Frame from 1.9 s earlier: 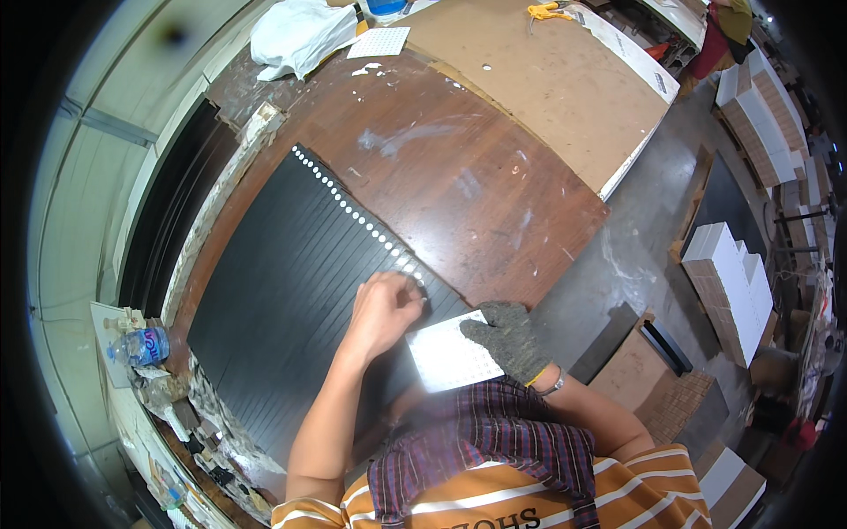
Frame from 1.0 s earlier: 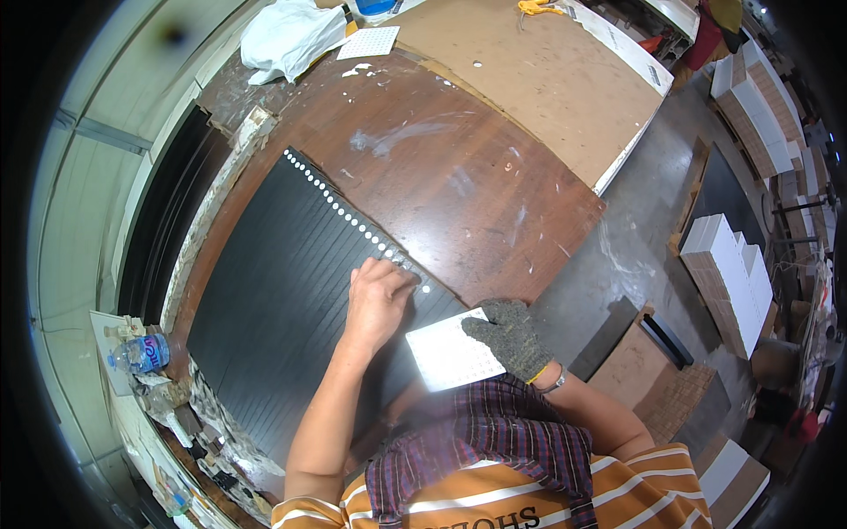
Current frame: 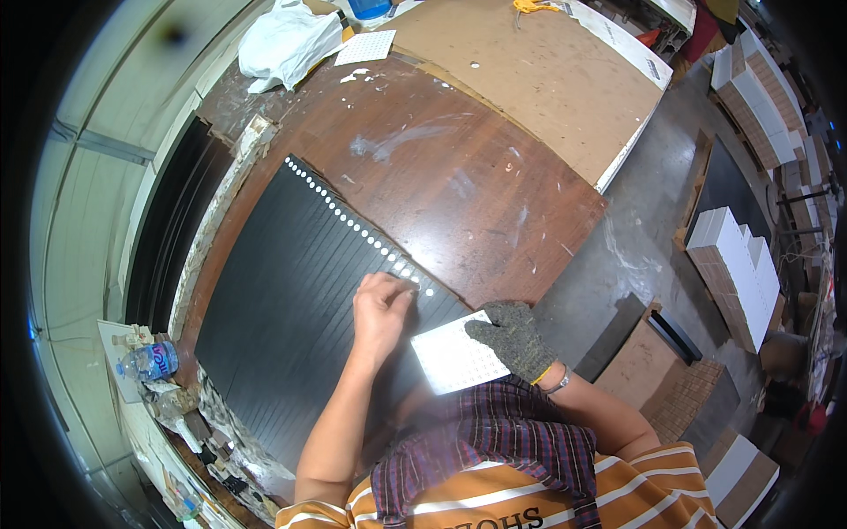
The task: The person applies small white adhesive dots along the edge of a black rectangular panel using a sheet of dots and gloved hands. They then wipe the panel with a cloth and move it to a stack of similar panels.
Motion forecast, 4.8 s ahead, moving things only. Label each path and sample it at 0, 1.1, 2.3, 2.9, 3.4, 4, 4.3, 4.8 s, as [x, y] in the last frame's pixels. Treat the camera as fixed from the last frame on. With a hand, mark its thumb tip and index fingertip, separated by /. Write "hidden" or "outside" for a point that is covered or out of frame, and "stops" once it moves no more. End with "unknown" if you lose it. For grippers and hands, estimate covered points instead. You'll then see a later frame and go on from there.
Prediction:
left hand: [407, 293]/[410, 286] [410, 290]/[405, 286] [410, 283]/[408, 277] [429, 291]/[422, 282] [447, 327]/[445, 317] [451, 339]/[445, 334] [420, 319]/[415, 314] [424, 298]/[416, 294]
right hand: [466, 331]/[474, 327] [467, 329]/[475, 328] [468, 330]/[475, 326] [473, 327]/[480, 324] [475, 331]/[480, 330] [472, 343]/[473, 335] [473, 341]/[473, 334] [480, 337]/[486, 344]

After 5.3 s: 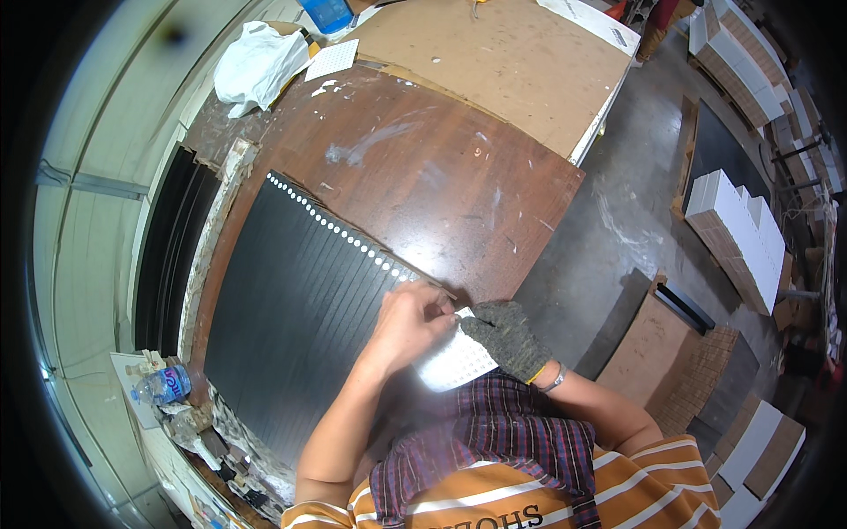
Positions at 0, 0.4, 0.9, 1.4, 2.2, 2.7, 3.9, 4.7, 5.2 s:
white sheet of adhesive dots: [454, 353] [454, 356] [451, 354] [452, 355] [448, 352] [453, 361] [453, 365] [464, 342] [467, 338]
left hand: [447, 320]/[442, 313] [445, 326]/[438, 323] [438, 320]/[430, 315] [438, 326]/[431, 323] [419, 297]/[411, 294] [453, 326]/[446, 317] [452, 327]/[446, 322] [436, 330]/[430, 325] [419, 323]/[415, 314]
right hand: [464, 327]/[465, 324] [460, 332]/[465, 328] [459, 332]/[462, 327] [459, 333]/[465, 328] [465, 331]/[467, 329] [458, 335]/[465, 330] [461, 340]/[465, 331] [479, 321]/[479, 321] [482, 319]/[484, 311]

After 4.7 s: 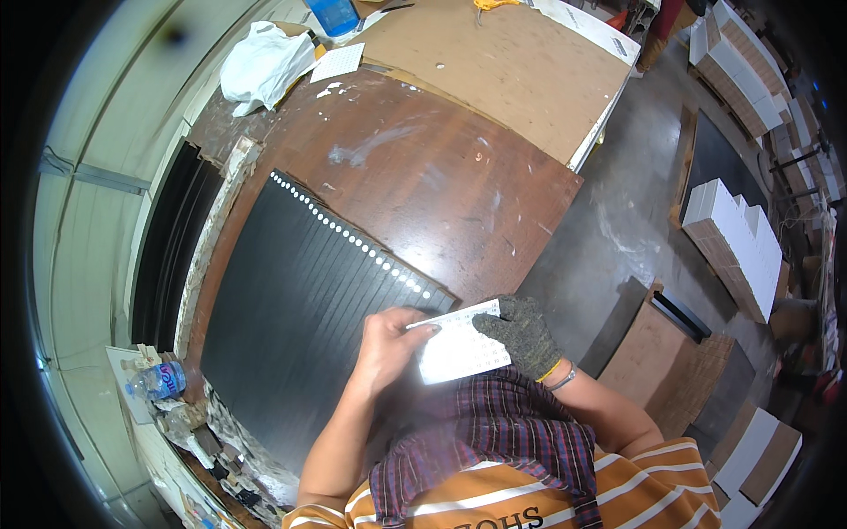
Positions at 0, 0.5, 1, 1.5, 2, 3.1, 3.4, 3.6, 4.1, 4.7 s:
white sheet of adhesive dots: [462, 343] [464, 340] [468, 343] [482, 345] [482, 345] [484, 351] [487, 349] [485, 348] [523, 338] [517, 345]
left hand: [434, 330]/[429, 325] [418, 323]/[414, 314] [421, 330]/[417, 324] [423, 304]/[424, 299] [430, 322]/[430, 317] [428, 324]/[426, 317] [434, 310]/[433, 304] [433, 311]/[432, 301] [468, 325]/[447, 266] [410, 267]/[364, 227]
right hand: [477, 322]/[477, 322] [481, 320]/[482, 312] [481, 326]/[487, 320] [500, 325]/[501, 330] [496, 330]/[501, 322] [501, 331]/[503, 321] [506, 333]/[504, 332] [500, 334]/[503, 323] [540, 320]/[543, 323] [542, 320]/[543, 328]

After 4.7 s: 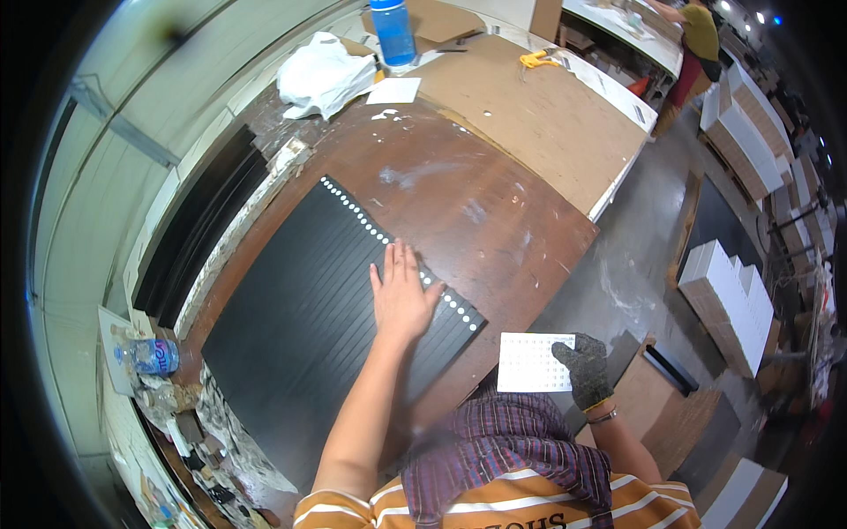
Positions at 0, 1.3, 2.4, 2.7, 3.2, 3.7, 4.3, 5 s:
white sheet of adhesive dots: [536, 362] [406, 101] [390, 89] stops
bundle of black slats: hidden hidden [387, 412] [387, 412] [389, 413] [389, 407] [394, 403] [400, 397]
left hand: [443, 287]/[407, 243] [375, 226]/[347, 208] [354, 250]/[330, 232] [284, 486]/[277, 483] [311, 468]/[287, 462] [320, 477]/[289, 463] [336, 494]/[280, 462] [301, 486]/[296, 470]
right hand: [556, 346]/[555, 354] [426, 92]/[425, 99] [460, 258]/[442, 245] [457, 292]/[445, 268] [462, 297]/[457, 259] [482, 328]/[475, 273] [511, 338]/[462, 284] [491, 295]/[474, 265]

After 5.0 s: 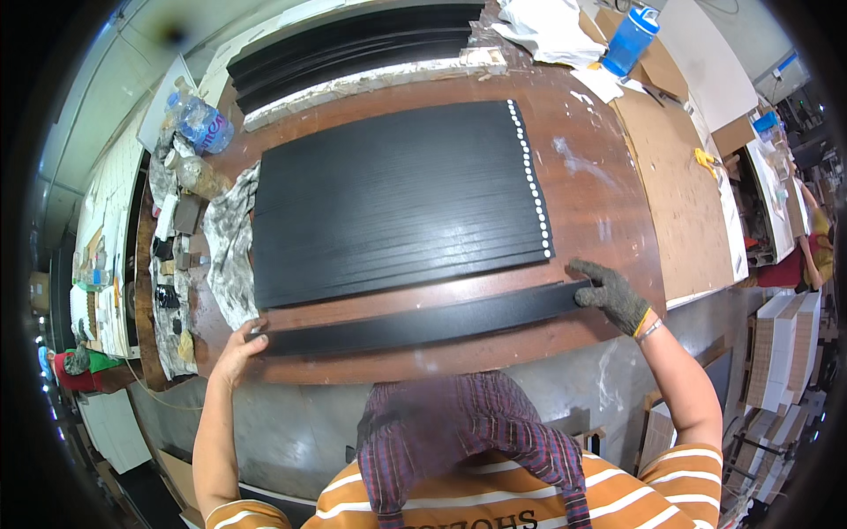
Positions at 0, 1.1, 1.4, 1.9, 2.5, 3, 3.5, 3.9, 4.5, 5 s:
bundle of black slats: [423, 327] [432, 347] [432, 347] [432, 347] [432, 347] [432, 347] [432, 347] hidden hidden hidden
bundle of black slats: [402, 255] [399, 271] [400, 266] [402, 269] [411, 267] [416, 255] [430, 304] [437, 328] [412, 331] [417, 319]
left hand: [266, 345]/[266, 324] [286, 333]/[257, 274] [286, 328]/[257, 272] [266, 324]/[261, 275] [251, 273]/[257, 290] [248, 267]/[258, 274] [198, 322]/[208, 328] [211, 340]/[222, 341] [209, 347]/[218, 347] [198, 354]/[189, 344]
right hand: [579, 303]/[574, 268] [548, 285]/[553, 207] [552, 281]/[551, 207] [564, 279]/[555, 218] [568, 241]/[578, 241] [551, 243]/[553, 244] [607, 269]/[604, 273] [603, 298]/[601, 284] [602, 327]/[617, 260] [666, 298]/[685, 262]

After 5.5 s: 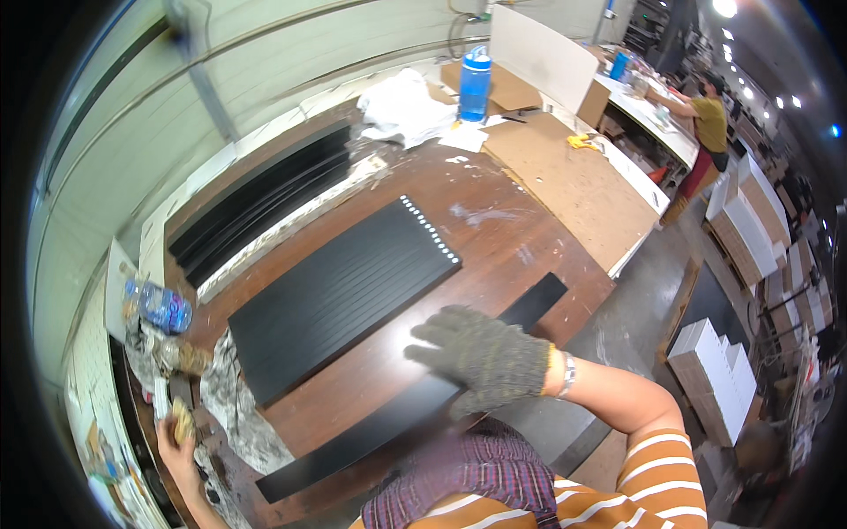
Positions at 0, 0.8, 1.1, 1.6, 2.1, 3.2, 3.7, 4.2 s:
bundle of black slats: hidden hidden hidden hidden hidden hidden [410, 410] [423, 372]
bundle of black slats: [417, 401] [444, 367] [463, 357] [421, 403] [414, 397] [414, 401] [380, 385] [368, 353]
yellow sponge: [181, 423] [559, 255] [550, 251] [202, 356] [261, 491] [229, 509] stops
stained white cloth: [238, 407] [238, 407] [238, 407] [238, 407] [238, 407] [225, 441] [387, 461] [351, 451]
left hand: [193, 440]/[176, 418] [529, 261]/[554, 262] [518, 258]/[542, 249] [212, 396]/[194, 362] [275, 510]/[254, 497] [209, 472]/[199, 458] [413, 430]/[380, 440] [342, 484]/[321, 458]
right hand: [457, 400]/[419, 345] [436, 391]/[423, 379] [438, 391]/[426, 381] [460, 397]/[450, 367] [472, 382]/[454, 352] [467, 398]/[434, 356] [467, 393]/[438, 357] [457, 385]/[426, 349]

